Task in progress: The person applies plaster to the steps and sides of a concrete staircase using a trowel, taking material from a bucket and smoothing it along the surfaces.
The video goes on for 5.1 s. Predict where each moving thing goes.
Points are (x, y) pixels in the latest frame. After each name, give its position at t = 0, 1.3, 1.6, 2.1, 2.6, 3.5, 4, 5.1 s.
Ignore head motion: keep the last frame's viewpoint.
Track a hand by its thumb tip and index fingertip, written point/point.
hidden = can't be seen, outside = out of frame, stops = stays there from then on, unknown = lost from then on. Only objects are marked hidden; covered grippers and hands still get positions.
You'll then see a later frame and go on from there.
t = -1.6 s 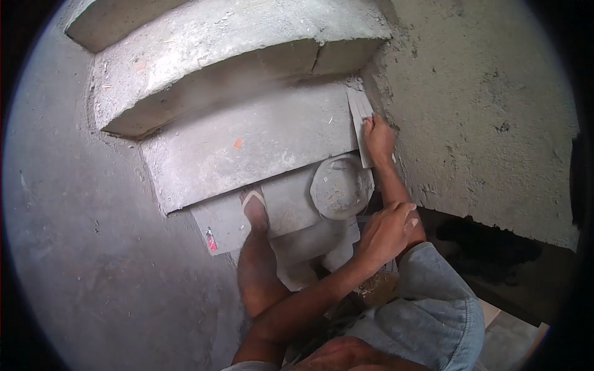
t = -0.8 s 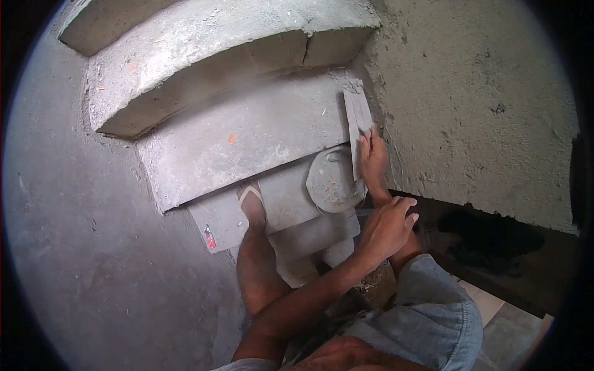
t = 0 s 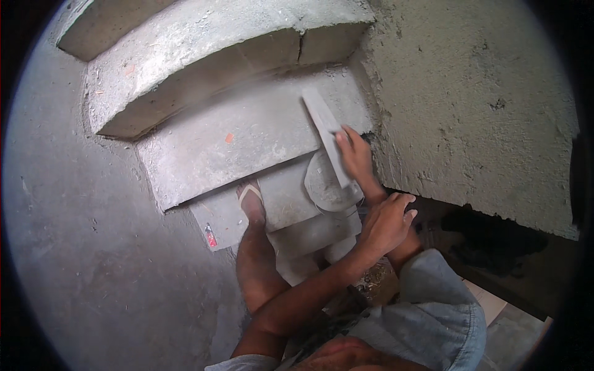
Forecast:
long flat plastering trowel: (328, 135) (347, 108) (346, 108) (347, 109) (346, 197) (347, 108) (345, 107) (385, 265)
white plastic bucket: (332, 181) (332, 181) (332, 181) (332, 181) (332, 181) (332, 181) (332, 181) (323, 171)
left hand: (408, 209)/(406, 195) (406, 211)/(403, 195) (403, 209)/(401, 193) (405, 216)/(403, 200) (408, 216)/(406, 200) (402, 212)/(400, 196) (395, 215)/(393, 199) (323, 203)/(317, 205)
right hand: (336, 135)/(340, 127) (354, 102)/(359, 97) (346, 106)/(353, 96) (351, 117)/(358, 104) (357, 204)/(364, 191) (351, 103)/(356, 98) (350, 112)/(359, 101) (397, 267)/(394, 260)

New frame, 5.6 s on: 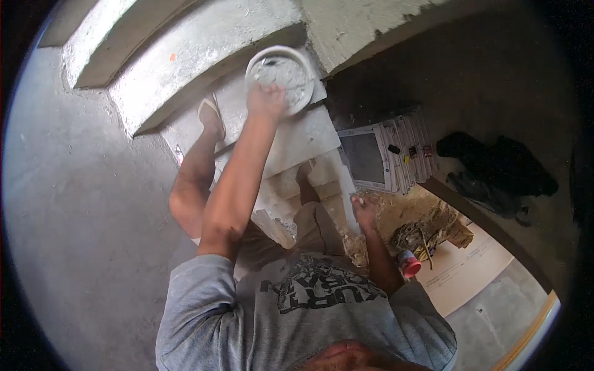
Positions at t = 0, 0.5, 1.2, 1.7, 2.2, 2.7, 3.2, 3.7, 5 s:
long flat plastering trowel: (349, 197) (324, 174) (326, 128) (339, 128) (316, 141) (336, 144) (339, 169) (285, 129) (213, 158)
white plastic bucket: (280, 82) (276, 176) (267, 173) (282, 148) (280, 176) (282, 167) (290, 150) (285, 151) (277, 148)
left hand: (255, 80)/(264, 83) (247, 181)/(250, 180) (247, 187)/(250, 187) (257, 159)/(260, 160) (259, 185)/(262, 187) (263, 175)/(267, 178) (271, 156)/(274, 158) (275, 177)/(271, 173) (236, 201)/(231, 197)
right hand: (354, 195)/(357, 195) (324, 178)/(327, 175) (327, 137)/(328, 135) (336, 135)/(336, 131) (309, 140)/(309, 138) (339, 144)/(342, 140) (340, 172)/(345, 169) (290, 132)/(296, 127) (212, 159)/(213, 153)

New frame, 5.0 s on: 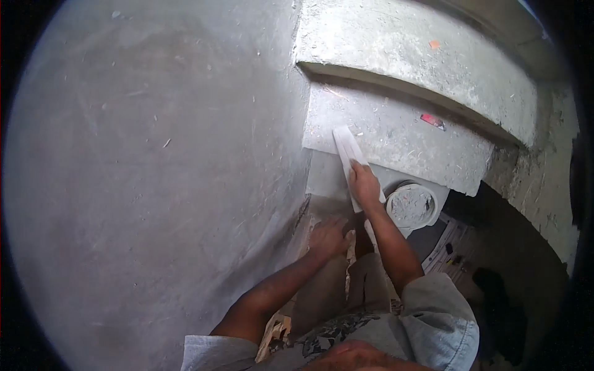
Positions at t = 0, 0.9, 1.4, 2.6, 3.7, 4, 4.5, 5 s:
long flat plastering trowel: (354, 165) (338, 144) (371, 129) (332, 164) (388, 139) (433, 153) (425, 145) (441, 154)
right hand: (353, 166)/(356, 159) (345, 134)/(348, 131) (386, 128)/(388, 124) (345, 162)/(347, 157) (400, 143)/(401, 136) (448, 155)/(449, 151) (435, 147)/(435, 143) (452, 157)/(452, 153)

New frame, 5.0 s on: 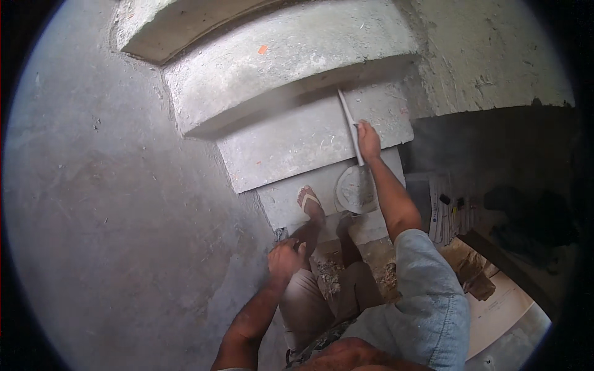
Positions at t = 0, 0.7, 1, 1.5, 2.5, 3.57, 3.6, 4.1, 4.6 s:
long flat plastering trowel: (351, 128) (387, 145) (364, 121) (379, 118) (394, 121) (385, 121) (387, 125) (386, 114) (387, 114)
right hand: (362, 123)/(362, 120) (392, 142)/(394, 137) (370, 120)/(371, 117) (387, 119)/(388, 114) (396, 121)/(397, 120) (394, 123)/(397, 119) (397, 125)/(400, 122) (394, 112)/(396, 111) (396, 114)/(398, 113)

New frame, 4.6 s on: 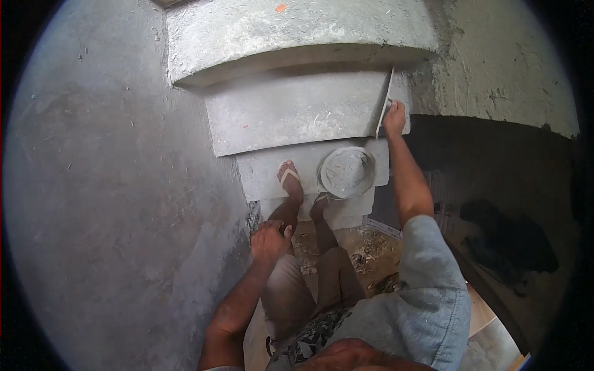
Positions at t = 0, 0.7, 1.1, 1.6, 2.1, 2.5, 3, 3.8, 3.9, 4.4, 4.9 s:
long flat plastering trowel: (385, 103) (394, 128) (393, 129) (388, 146) (370, 145) (344, 138) (344, 149) (315, 143) (344, 134) (355, 129) (385, 143)
right hand: (395, 104)/(396, 105) (398, 125)/(398, 126) (400, 130)/(404, 128) (396, 146)/(398, 141) (377, 146)/(378, 143) (358, 136)/(358, 130) (353, 149)/(354, 142) (327, 143)/(328, 137) (353, 137)/(354, 131) (362, 130)/(364, 124) (393, 145)/(394, 140)

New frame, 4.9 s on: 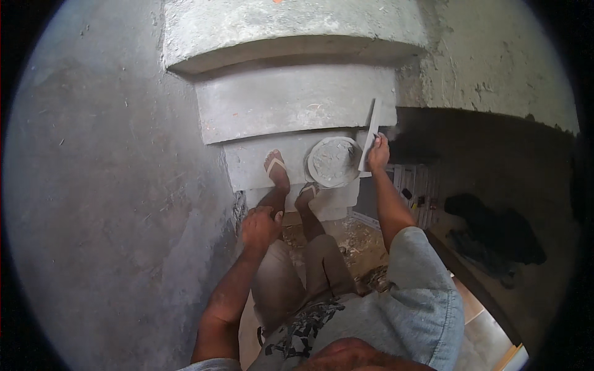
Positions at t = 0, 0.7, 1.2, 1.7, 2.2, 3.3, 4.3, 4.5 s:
long flat plastering trowel: (370, 134) (378, 128) (377, 141) (385, 164) (340, 282) (363, 260) (362, 261) (359, 268)
white plastic bucket: (334, 162) (334, 162) (334, 162) (334, 162) (328, 159) (361, 155) (380, 164) (379, 167)
left hand: (278, 215)/(269, 212) (267, 213)/(256, 209) (259, 213)/(248, 207) (294, 194)/(282, 183) (297, 161)/(286, 151) (344, 153)/(341, 149) (380, 158)/(371, 156) (381, 162)/(374, 159)
right hand: (378, 136)/(379, 131) (387, 132)/(386, 128) (384, 139)/(384, 134) (392, 173)/(393, 169) (342, 285)/(342, 283) (367, 261)/(367, 258) (366, 261)/(367, 258) (364, 268)/(364, 264)

